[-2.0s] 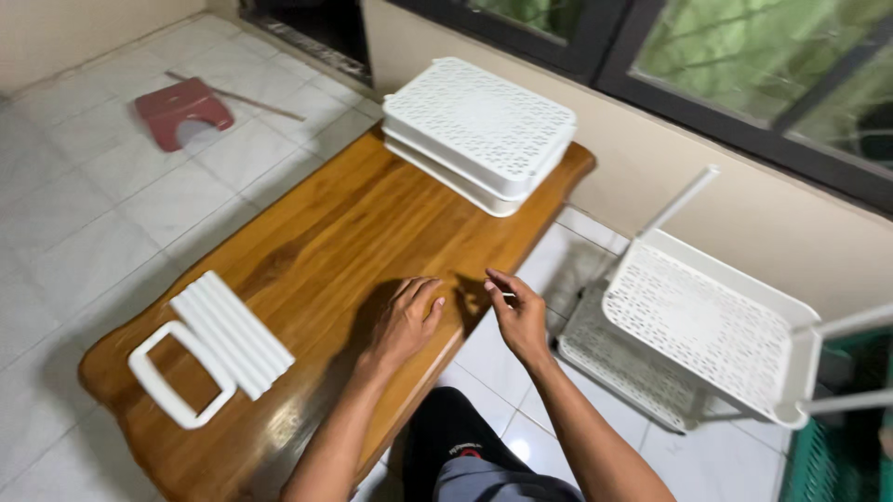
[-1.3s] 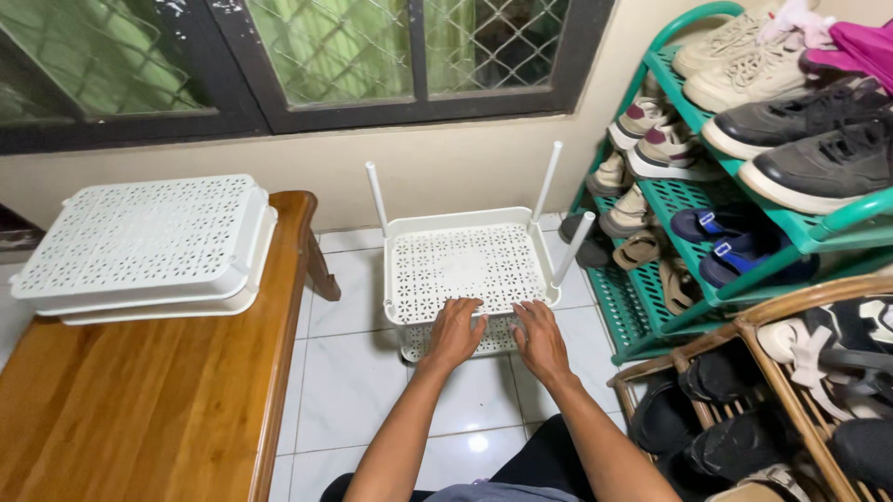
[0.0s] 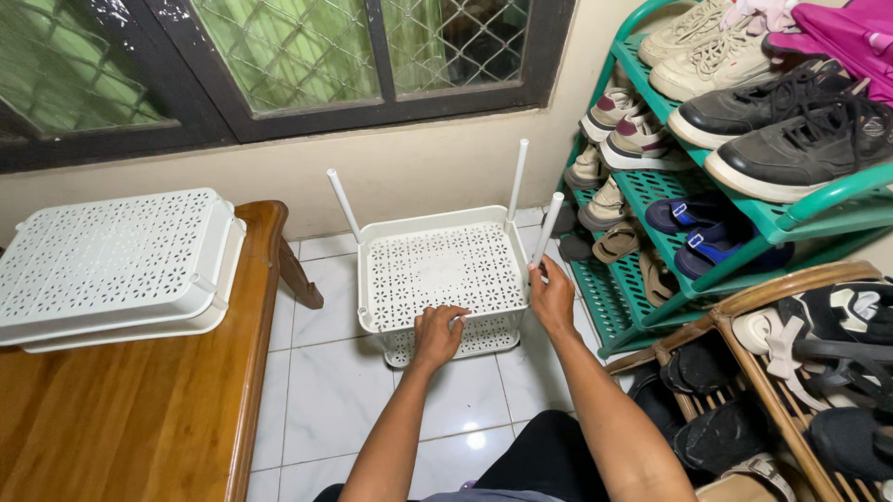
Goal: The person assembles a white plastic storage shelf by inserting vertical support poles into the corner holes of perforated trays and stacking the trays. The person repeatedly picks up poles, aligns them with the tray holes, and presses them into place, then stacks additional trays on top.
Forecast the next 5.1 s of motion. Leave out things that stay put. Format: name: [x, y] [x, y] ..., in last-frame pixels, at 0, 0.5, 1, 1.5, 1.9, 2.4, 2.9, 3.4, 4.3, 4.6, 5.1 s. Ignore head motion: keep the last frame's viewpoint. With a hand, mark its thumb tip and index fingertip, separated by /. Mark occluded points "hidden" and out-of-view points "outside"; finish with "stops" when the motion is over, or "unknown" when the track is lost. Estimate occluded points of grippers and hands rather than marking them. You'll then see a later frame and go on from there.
white plastic support pole: [547, 231] [550, 244] [554, 215] [531, 249] [510, 253] [503, 259] [454, 266] [260, 313] outside outside outside
left hand: [463, 319]/[468, 315] [466, 319]/[472, 314] [469, 305]/[469, 298] [521, 247]/[526, 236] [513, 249]/[508, 236] [500, 257]/[502, 241] [450, 272]/[451, 252] [267, 318]/[257, 300] outside outside outside
right hand: [533, 267]/[537, 254] [536, 280]/[541, 264] [537, 269]/[543, 251] [523, 305]/[517, 289] [520, 326]/[514, 311] [516, 329]/[506, 317] [472, 334]/[464, 321] [309, 376]/[302, 366] outside outside outside

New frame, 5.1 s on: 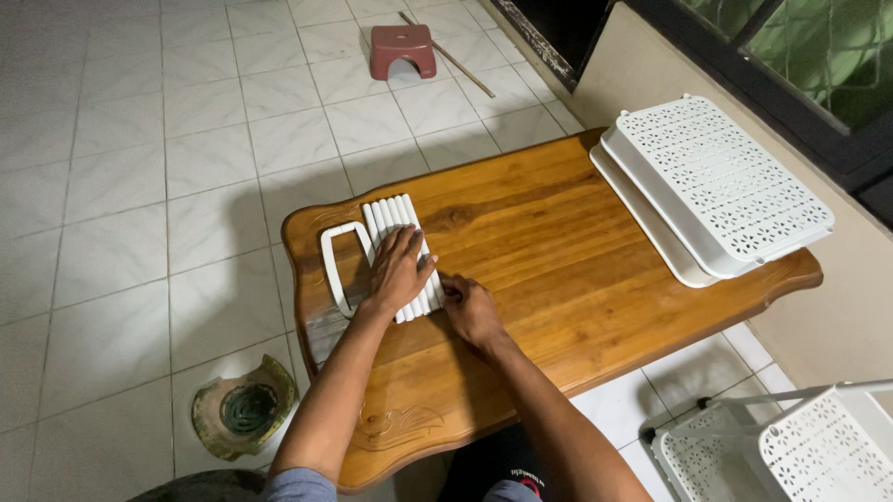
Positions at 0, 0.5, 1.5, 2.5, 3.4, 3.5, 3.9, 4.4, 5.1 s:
white plastic shelf cart with upright poles: [820, 453] [820, 453] [820, 453] [822, 491] [808, 487] [808, 493] outside outside outside
left hand: [434, 257]/[418, 232] [440, 259]/[426, 232] [761, 459]/[783, 444] outside/[743, 501] [763, 400]/[764, 380] [756, 410]/[756, 396] outside/[765, 501] [770, 460]/[803, 475] outside
right hand: [445, 296]/[442, 280] [454, 299]/[455, 278] outside outside outside outside outside outside outside

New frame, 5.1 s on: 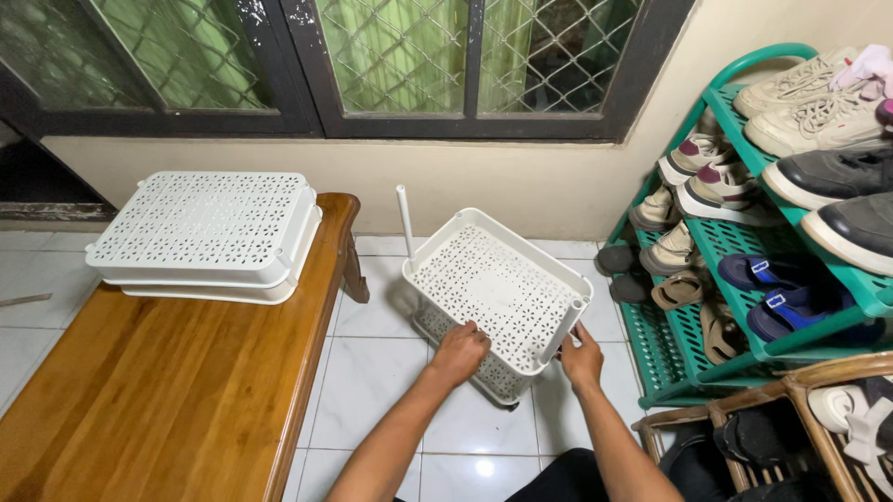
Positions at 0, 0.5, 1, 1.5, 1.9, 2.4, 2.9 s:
left hand: [478, 351]/[481, 348] [520, 347]/[522, 348] [502, 332]/[497, 320] [416, 318]/[399, 297] [412, 318]/[412, 308] [411, 308]/[410, 302] [414, 309]/[409, 307]
right hand: [562, 333]/[571, 320] [586, 330]/[582, 317] [574, 328]/[581, 312] [582, 316]/[590, 298] [486, 350]/[493, 333] [426, 334]/[428, 315] [419, 332]/[423, 318]

